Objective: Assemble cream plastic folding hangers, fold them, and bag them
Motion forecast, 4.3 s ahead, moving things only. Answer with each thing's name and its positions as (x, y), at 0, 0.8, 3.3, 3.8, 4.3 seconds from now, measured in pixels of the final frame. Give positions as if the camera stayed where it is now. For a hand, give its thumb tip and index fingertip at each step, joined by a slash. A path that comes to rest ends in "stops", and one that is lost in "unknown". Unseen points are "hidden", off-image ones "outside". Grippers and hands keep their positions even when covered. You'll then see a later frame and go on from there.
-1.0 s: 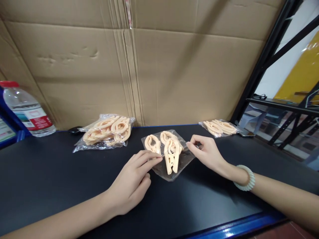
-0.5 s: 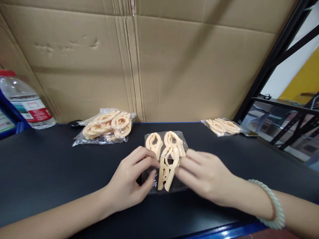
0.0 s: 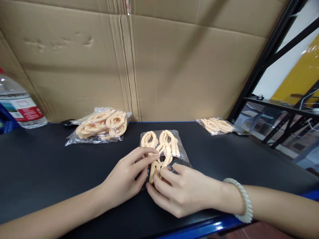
clear bag of folded cream hangers: (162, 153) (164, 156) (98, 116) stops
folded cream plastic hanger: (161, 163) (169, 146) hidden hidden hidden
clear bag of long cream hanger parts: (216, 125) (216, 125) (216, 125) (216, 125) (195, 132)
left hand: (146, 165)/(162, 159) (128, 162)/(142, 161) (89, 97)/(87, 94) (121, 137)/(125, 133) (146, 162)/(152, 152)
right hand: (160, 195)/(151, 185) (197, 150)/(184, 146) (113, 101)/(117, 100) (180, 127)/(180, 130) (194, 136)/(188, 135)

